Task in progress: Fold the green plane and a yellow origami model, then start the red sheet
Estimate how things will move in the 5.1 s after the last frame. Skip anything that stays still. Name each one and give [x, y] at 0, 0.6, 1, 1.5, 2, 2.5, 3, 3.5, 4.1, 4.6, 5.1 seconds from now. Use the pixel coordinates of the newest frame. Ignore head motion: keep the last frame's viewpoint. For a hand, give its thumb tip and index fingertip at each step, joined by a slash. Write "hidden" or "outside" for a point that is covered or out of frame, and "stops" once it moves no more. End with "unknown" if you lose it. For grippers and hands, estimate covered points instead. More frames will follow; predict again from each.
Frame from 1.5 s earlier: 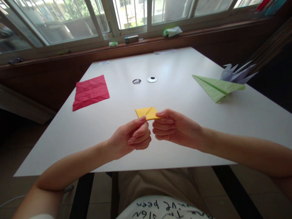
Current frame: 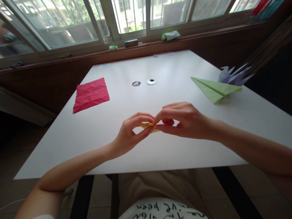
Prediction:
yellow origami paper boat: [150, 127] [148, 126] [147, 126] [150, 129] [154, 132] [154, 134] [155, 136] [154, 137] [152, 132] [155, 130] [153, 127]
left hand: [152, 130]/[156, 123] [149, 126]/[154, 122] [149, 126]/[153, 123] [150, 125]/[154, 122] [153, 132]/[157, 130] [151, 129]/[152, 129] [149, 134]/[149, 132] [154, 148]/[154, 134] [155, 144]/[153, 117] [156, 136]/[155, 134] [153, 128]/[154, 128]
right hand: [157, 127]/[157, 126] [157, 129]/[160, 128] [157, 125]/[161, 128] [158, 125]/[160, 127] [159, 129]/[161, 133] [157, 127]/[159, 130] [157, 128]/[159, 131] [160, 134]/[158, 134] [159, 137]/[157, 133] [161, 131]/[159, 123] [159, 134]/[156, 123]

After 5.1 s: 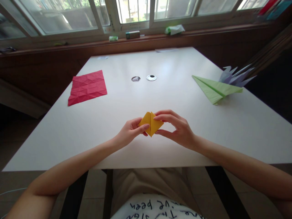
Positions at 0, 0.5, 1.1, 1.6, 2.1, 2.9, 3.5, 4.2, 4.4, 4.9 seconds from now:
yellow origami paper boat: [151, 123] [151, 123] [152, 125] [151, 127] [151, 131] [151, 133] [152, 130] [152, 129] [151, 129] [153, 131]
left hand: [151, 125]/[152, 125] [153, 137]/[150, 109] [152, 137]/[151, 113] [150, 133]/[153, 118] [153, 139]/[156, 124] [154, 142]/[154, 126] [153, 139]/[153, 123] [152, 139]/[155, 123] [151, 138]/[152, 125] [150, 135]/[160, 125]
right hand: [156, 132]/[154, 120] [158, 131]/[156, 125] [158, 134]/[157, 129] [158, 136]/[153, 128] [158, 138]/[156, 131] [158, 137]/[154, 133] [157, 140]/[160, 130] [158, 137]/[157, 129] [158, 137]/[156, 130] [157, 135]/[153, 129]

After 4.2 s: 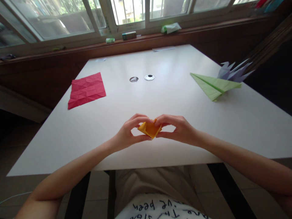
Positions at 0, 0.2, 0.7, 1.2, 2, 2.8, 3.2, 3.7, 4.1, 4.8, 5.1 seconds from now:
yellow origami paper boat: [150, 129] [150, 128] [152, 131] [148, 122] [158, 134] [152, 126] [153, 132] [151, 133] [152, 125] [151, 127] [151, 125]
left hand: [151, 139]/[153, 123] [150, 138]/[150, 125] [149, 134]/[158, 124] [144, 131]/[150, 129] [151, 143]/[156, 142] [144, 131]/[148, 130] [145, 135]/[151, 139] unknown
right hand: [157, 136]/[155, 129] [157, 136]/[155, 129] [156, 134]/[151, 129] [157, 135]/[156, 126] [157, 128]/[157, 125] [157, 142]/[153, 117] [159, 138]/[154, 126] [161, 139]/[156, 127] [158, 123]/[156, 123] [158, 123]/[156, 131] [166, 117]/[153, 132]

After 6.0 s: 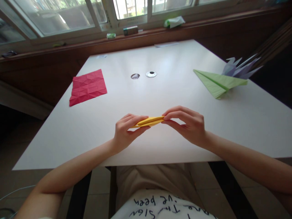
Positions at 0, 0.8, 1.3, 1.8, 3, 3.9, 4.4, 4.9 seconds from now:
yellow origami paper boat: [150, 122] [152, 126] [153, 128] [154, 129] [153, 128] [153, 124] [153, 127] [158, 138]
left hand: [148, 127]/[149, 118] [151, 127]/[151, 127] [153, 131]/[153, 127] [153, 131]/[154, 130] [150, 130]/[151, 128] [147, 126]/[147, 123] [148, 123]/[149, 125] [154, 130]/[154, 131]
right hand: [165, 120]/[165, 121] [159, 127]/[158, 120] [158, 127]/[157, 126] [157, 130]/[156, 131] [158, 128]/[158, 128] [162, 123]/[160, 122] [158, 125]/[157, 125] [155, 134]/[157, 137]

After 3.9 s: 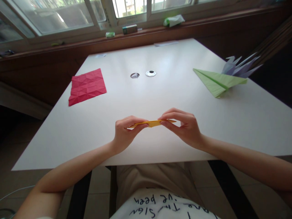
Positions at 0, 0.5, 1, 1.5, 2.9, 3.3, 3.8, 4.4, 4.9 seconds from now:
yellow origami paper boat: [153, 123] [153, 126] [158, 137] [159, 136] [164, 135] [156, 125] [152, 122] [150, 120] [153, 127]
left hand: [148, 125]/[147, 122] [148, 123]/[149, 124] [154, 130]/[154, 130] [150, 124]/[155, 128] [148, 135]/[147, 133] [142, 118]/[141, 119] [147, 118]/[147, 120] [147, 119]/[148, 118] [154, 128]/[153, 133]
right hand: [162, 122]/[160, 121] [158, 124]/[157, 125] [155, 133]/[158, 136] [158, 132]/[163, 133] [162, 132]/[166, 137] [159, 122]/[154, 132] [155, 128]/[153, 133] [157, 123]/[157, 130] [156, 134]/[157, 136]

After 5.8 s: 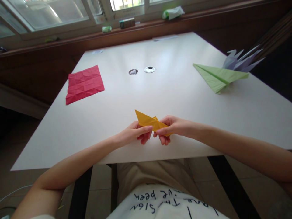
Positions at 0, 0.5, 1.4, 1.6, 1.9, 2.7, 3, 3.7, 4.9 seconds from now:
yellow origami paper boat: [153, 123] [152, 118] [147, 119] [141, 116] [144, 118] [145, 107] [144, 108] [146, 110] [141, 106]
left hand: [153, 125]/[149, 138] [150, 117]/[150, 128] [142, 108]/[146, 105] [138, 102]/[145, 99] [140, 103]/[148, 100] [141, 101]/[144, 96] [139, 101]/[142, 96] [145, 109]/[145, 97] [143, 106]/[138, 95]
right hand: [157, 134]/[156, 137] [156, 130]/[154, 131] [148, 117]/[156, 128] [142, 109]/[150, 121] [145, 110]/[151, 117] [153, 103]/[150, 106] [150, 106]/[149, 108] [148, 109]/[150, 113] [147, 107]/[146, 109]

